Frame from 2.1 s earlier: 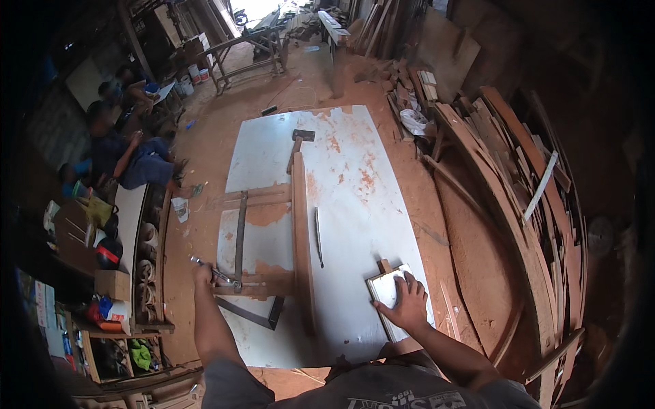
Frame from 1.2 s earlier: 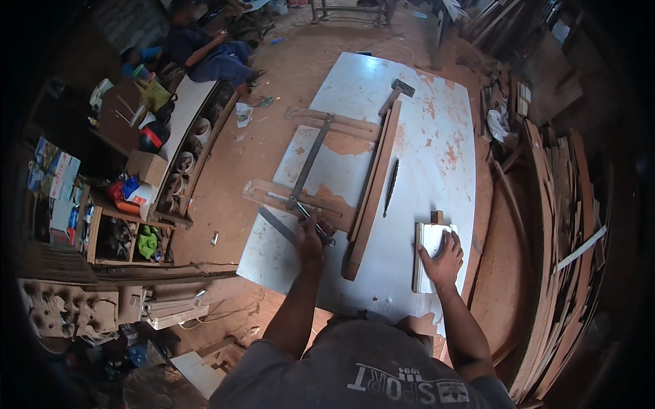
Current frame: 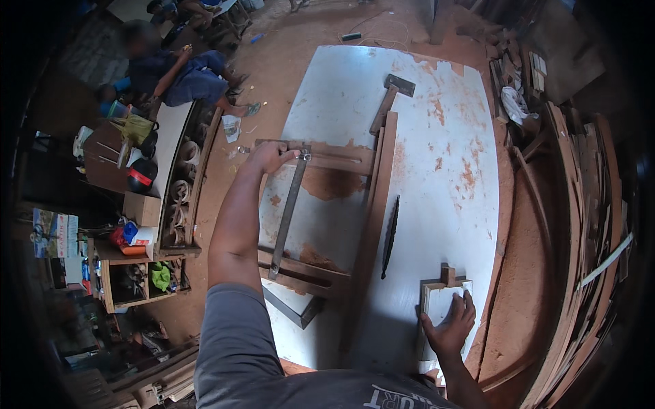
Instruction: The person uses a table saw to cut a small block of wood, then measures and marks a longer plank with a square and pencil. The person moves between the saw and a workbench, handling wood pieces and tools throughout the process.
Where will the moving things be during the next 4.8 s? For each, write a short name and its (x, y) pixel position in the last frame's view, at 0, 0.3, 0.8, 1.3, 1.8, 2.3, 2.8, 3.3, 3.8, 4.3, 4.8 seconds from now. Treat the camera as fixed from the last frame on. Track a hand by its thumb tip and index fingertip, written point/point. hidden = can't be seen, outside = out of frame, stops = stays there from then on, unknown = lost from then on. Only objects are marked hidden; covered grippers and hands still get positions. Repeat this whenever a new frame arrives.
metal ring wrench: (274, 152) (275, 143) (274, 137) (272, 140) (291, 170) (333, 144) (275, 169) (321, 194) (323, 204) stops
metal try square: (287, 310) (287, 310) (287, 310) (287, 310) (287, 310) (287, 310) (287, 310) (287, 310) (287, 310) (310, 354) (468, 369)
left hand: (297, 155)/(285, 156) (300, 151)/(281, 147) (296, 145)/(281, 138) (298, 141)/(279, 143) (298, 183)/(298, 182) (333, 147)/(331, 141) (265, 164)/(274, 161) (318, 198)/(337, 192) (325, 311)/(310, 297) (348, 359)/(342, 351) (363, 345)/(336, 324)
right hand: (424, 318)/(457, 295) (423, 319)/(458, 296) (423, 317)/(459, 297) (422, 317)/(457, 297) (423, 316)/(458, 296) (423, 318)/(460, 296) (423, 318)/(458, 297) (425, 311)/(460, 290) (426, 306)/(463, 282) (427, 329)/(457, 310) (474, 348)/(443, 344)

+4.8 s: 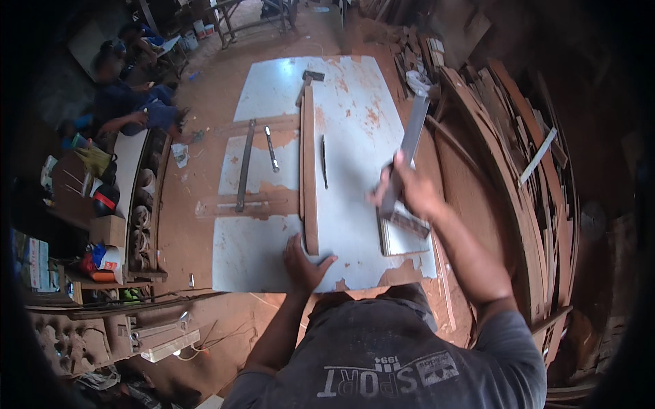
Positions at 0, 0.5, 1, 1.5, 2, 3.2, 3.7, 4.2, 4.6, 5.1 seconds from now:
metal try square: (403, 164) (347, 140) (352, 170) (352, 171) (350, 171) (349, 176) stops
left hand: (333, 258)/(301, 238) (324, 246)/(305, 234) (320, 251)/(304, 236) stops
right hand: (398, 152)/(382, 178) (343, 146)/(356, 142) (348, 178)/(351, 168) (347, 178)/(350, 168) stops

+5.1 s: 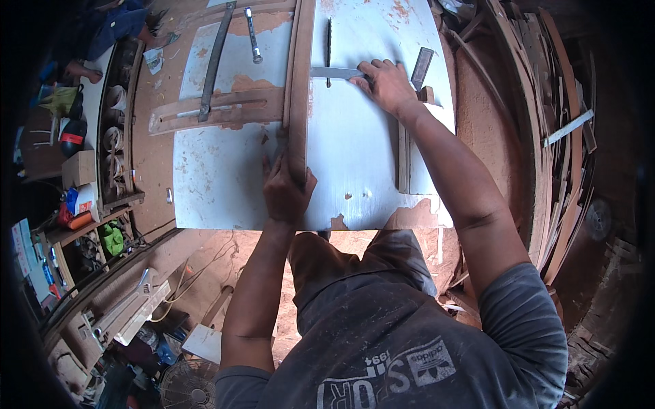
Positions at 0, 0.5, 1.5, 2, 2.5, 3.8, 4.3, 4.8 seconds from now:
metal try square: (360, 74) (371, 43) (358, 24) (356, 24) (365, 45) (361, 71) (360, 70) (367, 57)
left hand: (309, 172)/(288, 148) (308, 173)/(289, 148) (308, 186)/(293, 166) (309, 188)/(294, 165) (310, 180)/(296, 155) (308, 176)/(295, 150) (307, 175)/(292, 150) (306, 173)/(296, 143)
right hand: (353, 80)/(361, 68) (361, 46)/(369, 36) (353, 25)/(352, 14) (352, 26)/(352, 15) (356, 47)/(363, 37) (356, 74)/(361, 65) (354, 75)/(363, 65) (360, 57)/(366, 48)

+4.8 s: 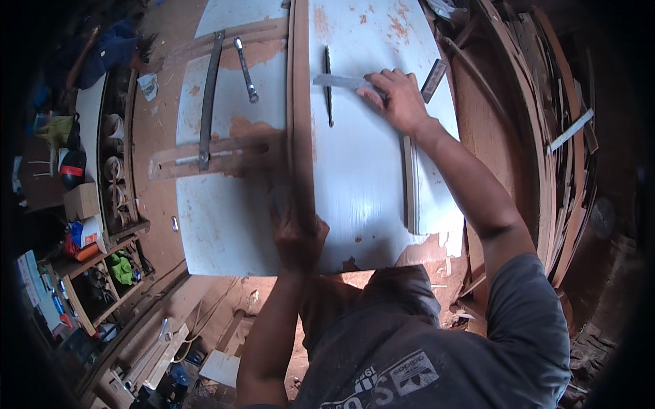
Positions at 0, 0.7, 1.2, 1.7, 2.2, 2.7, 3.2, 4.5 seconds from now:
metal ring wrench: (246, 70) (246, 70) (246, 70) (246, 70) (258, 58) (215, 122) (213, 121) (195, 134)
metal try square: (368, 85) (354, 44) (353, 44) (209, 203) (200, 215) stops
wooden saw fence with slotted arms: (300, 98) (298, 97) (299, 98) (306, 86) (312, 79) (307, 99) hidden (308, 112)
left hand: (314, 218)/(303, 190) (318, 229)/(303, 206) (319, 229)/(301, 206) (327, 221)/(310, 200) (342, 213)/(311, 190) (340, 211)/(306, 190) unknown
right hand: (363, 90)/(368, 78) (352, 52)/(351, 39) (352, 52)/(352, 40) (202, 216)/(205, 199) (252, 62)/(264, 52) (214, 128)/(239, 108) (214, 130)/(230, 102) (179, 142)/(182, 122)

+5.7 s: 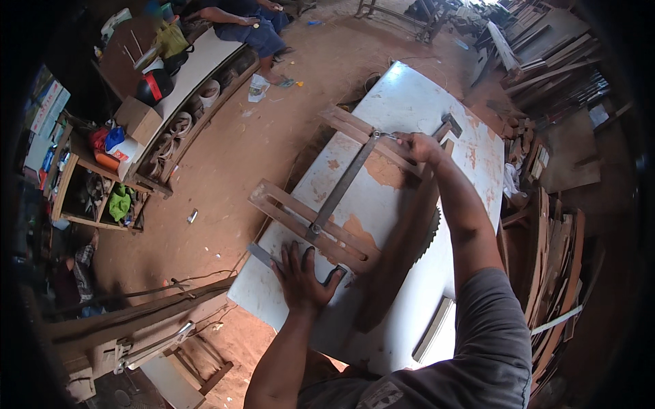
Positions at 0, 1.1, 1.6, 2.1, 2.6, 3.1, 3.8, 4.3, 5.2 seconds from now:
metal ring wrench: (401, 140) (369, 110) (396, 166) (360, 200) (375, 228) stops
white-painted wood block: (437, 332) (437, 332) (437, 332) (437, 332) (445, 330) (460, 353) (447, 392) (451, 405) (428, 377)
left hand: (338, 273)/(310, 249) (337, 275)/(309, 251) (341, 272)/(312, 248) (332, 269)/(305, 246) (330, 260)/(305, 240) (348, 333)/(347, 321) (400, 389)/(413, 372) outside/(435, 393) (402, 405)/(395, 379)
right hand: (401, 142)/(397, 137) (362, 114)/(366, 107) (386, 150)/(387, 161) (358, 192)/(353, 196) (417, 340)/(458, 326) (466, 359)/(448, 339) (475, 379)/(457, 362) (473, 389)/(444, 372) (414, 381)/(426, 356)

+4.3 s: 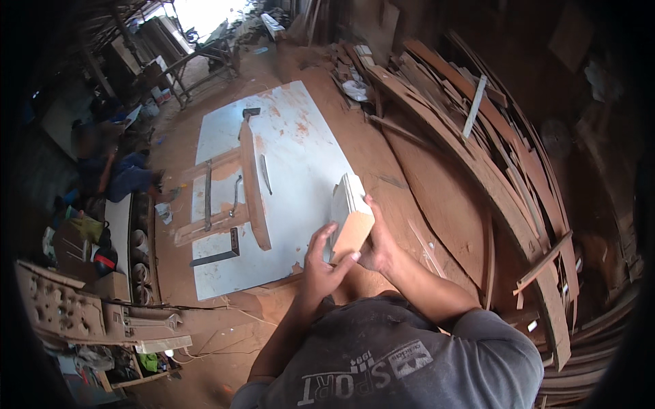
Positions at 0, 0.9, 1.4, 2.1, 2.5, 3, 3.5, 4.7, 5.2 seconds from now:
white-painted wood block: (349, 218) (340, 229) (315, 237) (301, 247) stops
white power plug with cord: hidden hidden hidden hidden hidden (340, 346) (353, 338) (171, 380) (159, 355)
left hand: (354, 255)/(334, 225) (364, 271)/(331, 256) (331, 276)/(303, 261) (250, 314)/(252, 313) (211, 325)/(203, 331) (343, 334)/(343, 337) (360, 335)/(354, 336) (175, 384)/(169, 387) (164, 360)/(158, 363)
right hand: (370, 196)/(341, 212) (342, 244)/(355, 227) (315, 257)/(334, 231) (326, 279)/(317, 240) (325, 276)/(315, 239) (353, 232)/(342, 211) (354, 220)/(339, 202) (345, 243)/(336, 228) (343, 246)/(333, 231)

